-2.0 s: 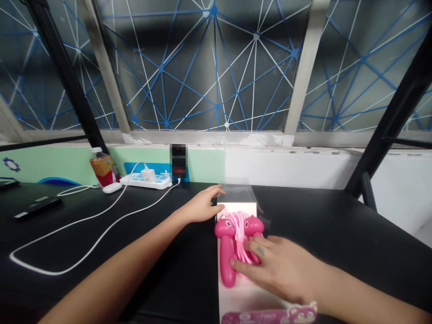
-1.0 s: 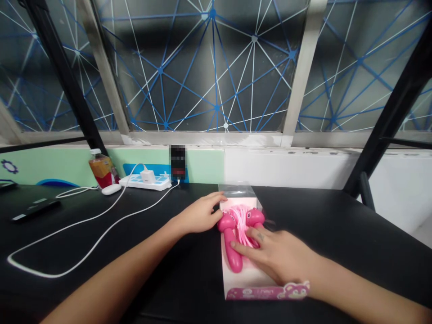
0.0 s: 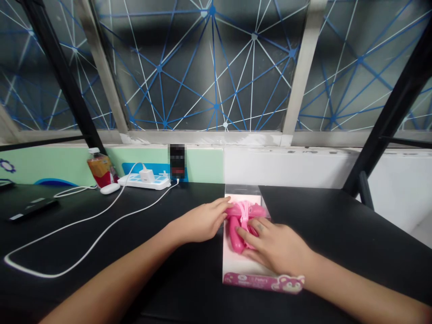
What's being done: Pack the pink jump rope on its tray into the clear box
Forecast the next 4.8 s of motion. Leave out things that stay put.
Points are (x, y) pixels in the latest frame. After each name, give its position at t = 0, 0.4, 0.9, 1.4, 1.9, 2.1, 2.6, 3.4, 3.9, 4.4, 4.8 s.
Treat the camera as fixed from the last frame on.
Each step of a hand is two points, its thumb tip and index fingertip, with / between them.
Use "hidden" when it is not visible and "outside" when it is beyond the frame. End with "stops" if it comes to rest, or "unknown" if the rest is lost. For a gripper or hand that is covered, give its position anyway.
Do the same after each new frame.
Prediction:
pink jump rope: (246, 222) (249, 225) (245, 207) (242, 207) (241, 201) (242, 201) (241, 201) (241, 201) (243, 204) stops
pink cardboard tray: (250, 248) (249, 254) (246, 227) (244, 224) (243, 214) (243, 215) (243, 215) (241, 214) (244, 218) stops
clear plastic box: (244, 199) (246, 200) (246, 203) (243, 206) (242, 208) (242, 209) (243, 209) (241, 209) (244, 214) stops
left hand: (226, 217)/(236, 208) (230, 217)/(236, 207) (227, 216)/(237, 211) (229, 217)/(233, 215) (224, 224)/(233, 211) (223, 224)/(229, 212) (224, 224)/(230, 216) (224, 224)/(231, 216) (231, 233)/(230, 221) (231, 231)/(227, 225) (234, 227)/(233, 226)
right hand: (244, 250)/(238, 230) outside/(241, 307) (255, 281)/(240, 251) (264, 235)/(256, 207) (266, 231)/(257, 209) (268, 228)/(258, 212) (268, 229)/(260, 213) (261, 248)/(255, 234) (263, 230)/(255, 229) stops

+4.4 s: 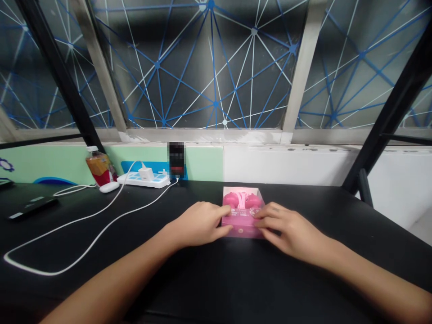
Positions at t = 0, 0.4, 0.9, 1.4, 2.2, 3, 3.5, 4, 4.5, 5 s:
left hand: (230, 229)/(227, 223) (233, 225)/(233, 224) (227, 225)/(225, 227) (227, 226)/(223, 228) (228, 226)/(226, 224) (224, 223)/(231, 217) (226, 224)/(233, 215) (225, 221)/(232, 216) (220, 221)/(233, 216) (229, 218)/(237, 212)
right hand: (264, 229)/(254, 230) (266, 230)/(255, 231) (262, 231)/(250, 230) (262, 232)/(250, 231) (261, 232)/(253, 229) (260, 228)/(250, 219) (260, 227)/(248, 210) (264, 228)/(248, 214) (272, 228)/(252, 216) (265, 220)/(254, 214)

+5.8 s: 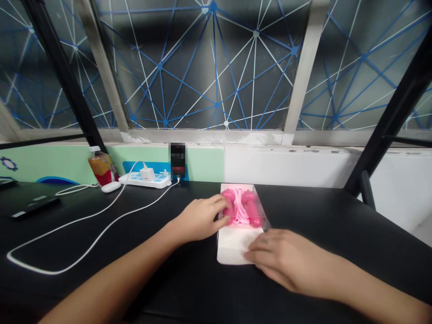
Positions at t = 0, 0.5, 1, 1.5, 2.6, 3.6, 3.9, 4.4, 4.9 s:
pink jump rope: (242, 208) (246, 234) (246, 249) (246, 248) (244, 249) (246, 246) (250, 241) (249, 236) (246, 230)
pink cardboard tray: (242, 229) (246, 263) (247, 278) (247, 278) (247, 278) (247, 276) (252, 268) (253, 264) (251, 257)
clear plastic box: (242, 205) (240, 197) stops
left hand: (228, 218)/(230, 211) (227, 203)/(229, 199) (226, 196)/(227, 186) (232, 231)/(228, 226) (226, 236)/(225, 223) (225, 232)/(230, 224) (231, 227)/(235, 221) (233, 227)/(238, 216) (223, 202)/(230, 192)
right hand: (260, 265)/(244, 262) outside outside (259, 235)/(254, 225) (259, 236)/(252, 223) (258, 233)/(252, 219) (263, 228)/(258, 222) (248, 268)/(238, 248) (249, 265)/(236, 245)

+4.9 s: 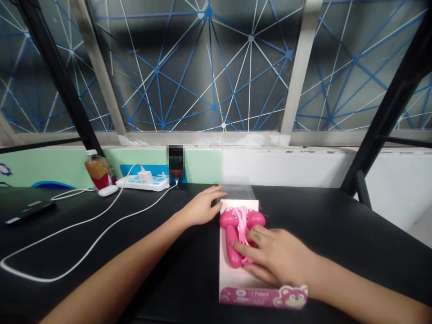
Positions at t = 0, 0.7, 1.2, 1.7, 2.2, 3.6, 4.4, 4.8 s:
pink jump rope: (243, 231) (240, 239) (241, 229) (243, 221) (244, 217) (241, 202) stops
pink cardboard tray: (248, 258) (248, 272) (249, 253) (245, 245) (244, 245) (243, 215) stops
clear plastic box: (238, 195) (236, 197) (237, 197) (241, 199) (242, 203) (242, 210) stops
left hand: (221, 204)/(228, 194) (218, 207)/(226, 197) (217, 210)/(228, 203) (221, 218)/(236, 212) (222, 218)/(236, 212) (225, 225)/(231, 212) (227, 224)/(230, 217) (227, 224)/(231, 217)
right hand: (247, 266)/(234, 247) (253, 274)/(234, 259) (252, 256)/(235, 244) (248, 253)/(240, 240) (252, 318)/(234, 276) (265, 228)/(258, 214) (265, 227)/(257, 213) (260, 239)/(257, 234)

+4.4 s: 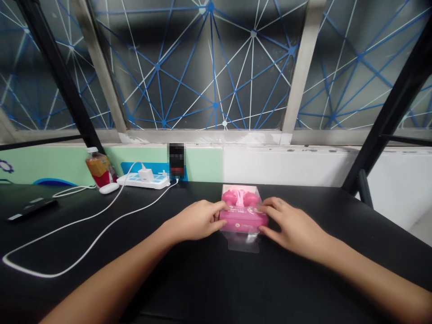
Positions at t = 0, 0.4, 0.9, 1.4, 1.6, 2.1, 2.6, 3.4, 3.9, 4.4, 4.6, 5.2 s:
right hand: (265, 226)/(258, 212) (260, 238)/(257, 234) (261, 248)/(256, 233) (261, 249)/(257, 234) (261, 246)/(256, 234) (261, 243)/(259, 237) (260, 239)/(259, 237) (262, 230)/(253, 226) (262, 227)/(253, 225) (262, 228)/(253, 227) (261, 230)/(252, 229) (261, 231)/(251, 231)

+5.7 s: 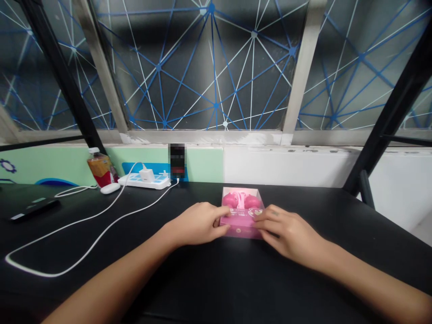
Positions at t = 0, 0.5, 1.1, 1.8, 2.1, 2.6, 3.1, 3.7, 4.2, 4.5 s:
pink cardboard tray: (242, 217) (240, 215) (242, 217) (240, 217) (241, 217) (241, 213) (241, 213) (242, 224) (242, 223) (242, 229)
left hand: (228, 227)/(229, 224) (226, 227)/(228, 222) (224, 227)/(228, 222) (223, 226)/(228, 219) (220, 225)/(227, 220) (222, 220)/(226, 219) (228, 221)/(231, 215) (231, 221)/(229, 218) (229, 219)/(232, 217) (228, 215)/(229, 215)
right hand: (263, 230)/(253, 231) (262, 229)/(253, 229) (262, 232)/(253, 231) (261, 238)/(259, 241) (262, 237)/(258, 238) (271, 228)/(253, 220) (265, 236)/(250, 220) (263, 248)/(253, 249) (262, 242)/(247, 231) (264, 264)/(251, 266)

